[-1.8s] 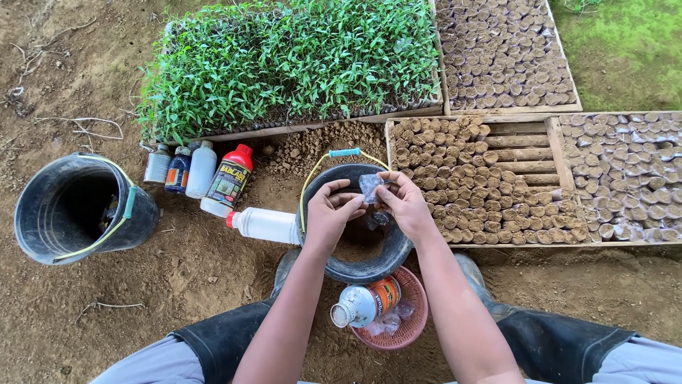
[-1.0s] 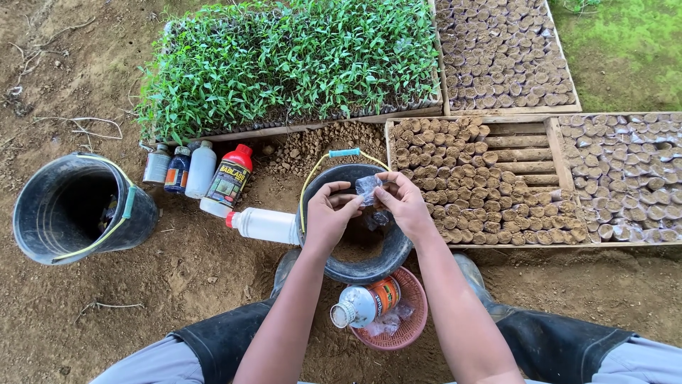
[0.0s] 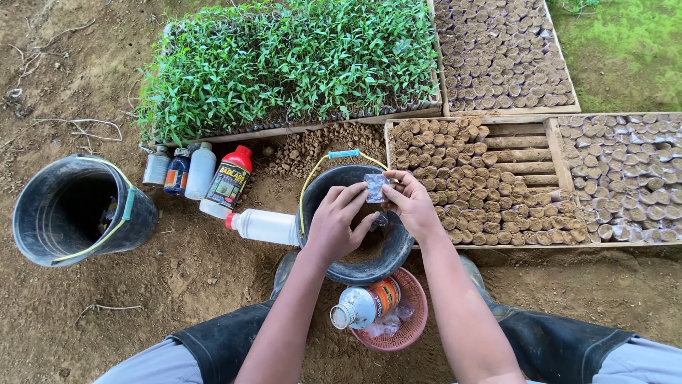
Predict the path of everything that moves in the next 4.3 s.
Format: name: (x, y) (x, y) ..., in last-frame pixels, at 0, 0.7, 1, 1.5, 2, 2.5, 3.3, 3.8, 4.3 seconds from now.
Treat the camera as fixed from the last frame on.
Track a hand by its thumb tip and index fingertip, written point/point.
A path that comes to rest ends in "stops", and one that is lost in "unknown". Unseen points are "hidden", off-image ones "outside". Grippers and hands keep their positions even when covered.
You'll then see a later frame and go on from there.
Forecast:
small clear plastic seedling bag: (376, 188) (377, 188) (373, 191) (355, 191) (337, 209) (341, 209) (354, 215) stops
left hand: (373, 214)/(367, 192) (383, 224)/(374, 192) (385, 228)/(375, 202) (354, 203)/(351, 203) (344, 241)/(337, 221) (346, 241)/(342, 219) (349, 242)/(354, 228) stops
right hand: (386, 187)/(386, 174) (388, 186)/(386, 174) (382, 189)/(379, 178) (368, 192)/(367, 185) (344, 254)/(342, 250) (347, 266)/(344, 262) (361, 218)/(357, 207) (361, 222)/(352, 213) (372, 220)/(355, 216)

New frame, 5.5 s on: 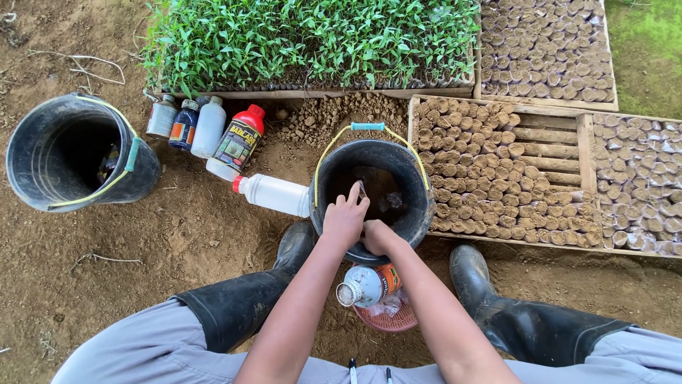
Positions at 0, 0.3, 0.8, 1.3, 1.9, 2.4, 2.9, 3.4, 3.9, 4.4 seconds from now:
small clear plastic seedling bag: (361, 191) (362, 192) (368, 196) (371, 197) (382, 191) (389, 177) (373, 172) (377, 181) stops
left hand: (353, 221)/(363, 201) (353, 217)/(362, 202) (362, 218)/(367, 206) (363, 219)/(370, 203) (375, 223)/(378, 197) (394, 200)/(383, 165) (378, 182)/(377, 168) (385, 192)/(383, 172) stops
right hand: (362, 237)/(358, 237) (378, 218)/(375, 213) (377, 202)/(365, 183) (384, 206)/(376, 205) (386, 185)/(380, 175) (398, 176)/(397, 166) (384, 180)/(385, 153) (384, 195)/(387, 182) (377, 198)/(377, 180) (377, 198)/(379, 187)

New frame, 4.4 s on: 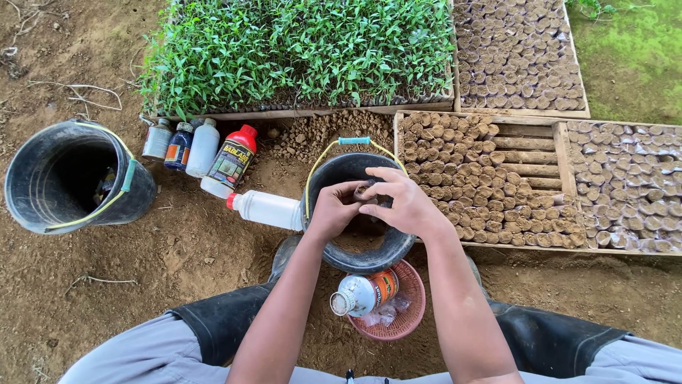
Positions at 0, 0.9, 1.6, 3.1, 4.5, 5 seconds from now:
right hand: (364, 211)/(365, 200) (364, 207)/(373, 193) (357, 212)/(361, 197) (378, 183)/(375, 185) (353, 224)/(352, 224) (432, 154)/(408, 165)

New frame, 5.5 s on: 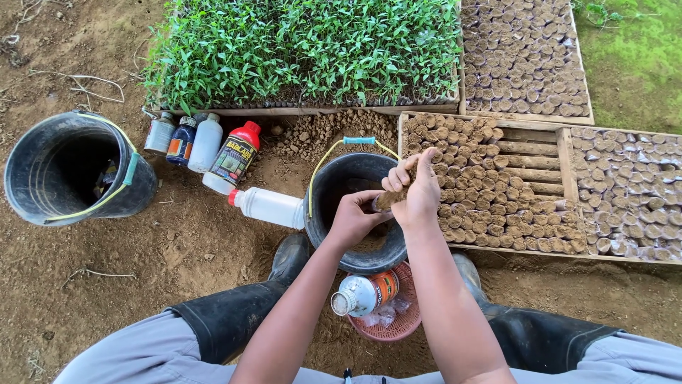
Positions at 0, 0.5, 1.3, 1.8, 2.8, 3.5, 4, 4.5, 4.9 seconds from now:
small clear plastic seedling bag: (380, 203) (383, 203) (382, 203) (383, 202) (383, 202) (354, 185) (376, 210) stops
left hand: (391, 218)/(387, 194) (392, 218)/(387, 194) (391, 218)/(388, 193) (392, 217)/(388, 192) (391, 217)/(387, 194) (367, 197)/(357, 171) (390, 222)/(388, 203) (392, 225)/(389, 222) (387, 224)/(387, 208)
right hand: (439, 150)/(411, 168) (442, 151)/(413, 169) (439, 153)/(412, 180) (442, 151)/(415, 176) (434, 152)/(412, 180) (370, 204)/(368, 212) (373, 170)/(374, 179) (372, 177)/(377, 194) (375, 171)/(376, 189)

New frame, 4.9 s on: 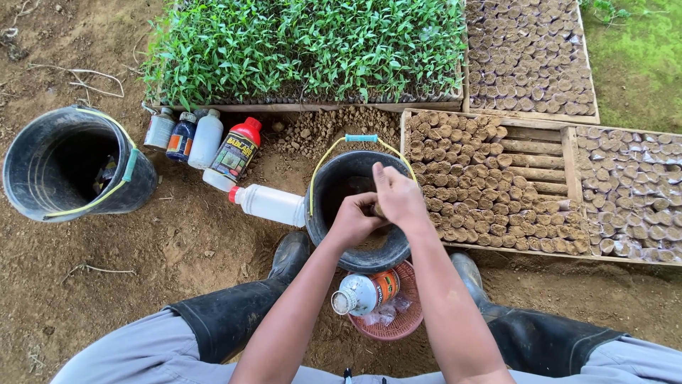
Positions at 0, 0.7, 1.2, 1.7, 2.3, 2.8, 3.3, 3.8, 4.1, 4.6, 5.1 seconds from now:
small clear plastic seedling bag: (376, 209) (367, 194) stops
left hand: (387, 221)/(387, 205) (381, 203)/(377, 182) (379, 207)/(377, 183) (383, 206)/(380, 185) (376, 203)/(375, 183) (366, 184)/(369, 182) (361, 179)/(373, 181) (364, 179)/(375, 184) (361, 178)/(372, 181) (369, 185)/(372, 182) (354, 174)/(366, 174)
right hand: (376, 167)/(377, 186) (368, 186)/(369, 169) (362, 189)/(365, 168) (370, 186)/(373, 169) (366, 195)/(371, 169) (376, 179)/(373, 162) (372, 189)/(373, 167) (374, 180)/(373, 164) (367, 190)/(369, 165) (377, 180)/(376, 160) (377, 192)/(383, 163)

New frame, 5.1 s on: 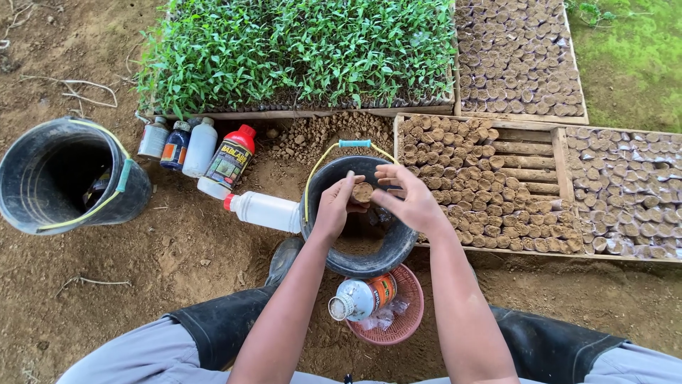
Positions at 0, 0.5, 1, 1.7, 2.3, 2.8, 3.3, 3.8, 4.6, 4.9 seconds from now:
small clear plastic seedling bag: (361, 194) (383, 206) (472, 197) (501, 159) (490, 162) (488, 162) (486, 162) hidden hidden hidden
left hand: (350, 177)/(362, 177) (371, 180)/(378, 171) (433, 215)/(409, 191) (415, 233)/(378, 209) (415, 234)/(378, 210) (416, 233)/(378, 209) (416, 233)/(380, 209) (414, 221)/(383, 209) (370, 228)/(352, 212) (361, 208)/(350, 187)
right hand: (373, 195)/(378, 166) (388, 223)/(387, 205) (461, 207)/(464, 196) (498, 162)/(502, 157) (485, 158)/(487, 158) (483, 157)/(486, 157) (479, 159)/(493, 161) (473, 167)/(472, 161) (396, 201)/(386, 196) (390, 196)/(382, 195)

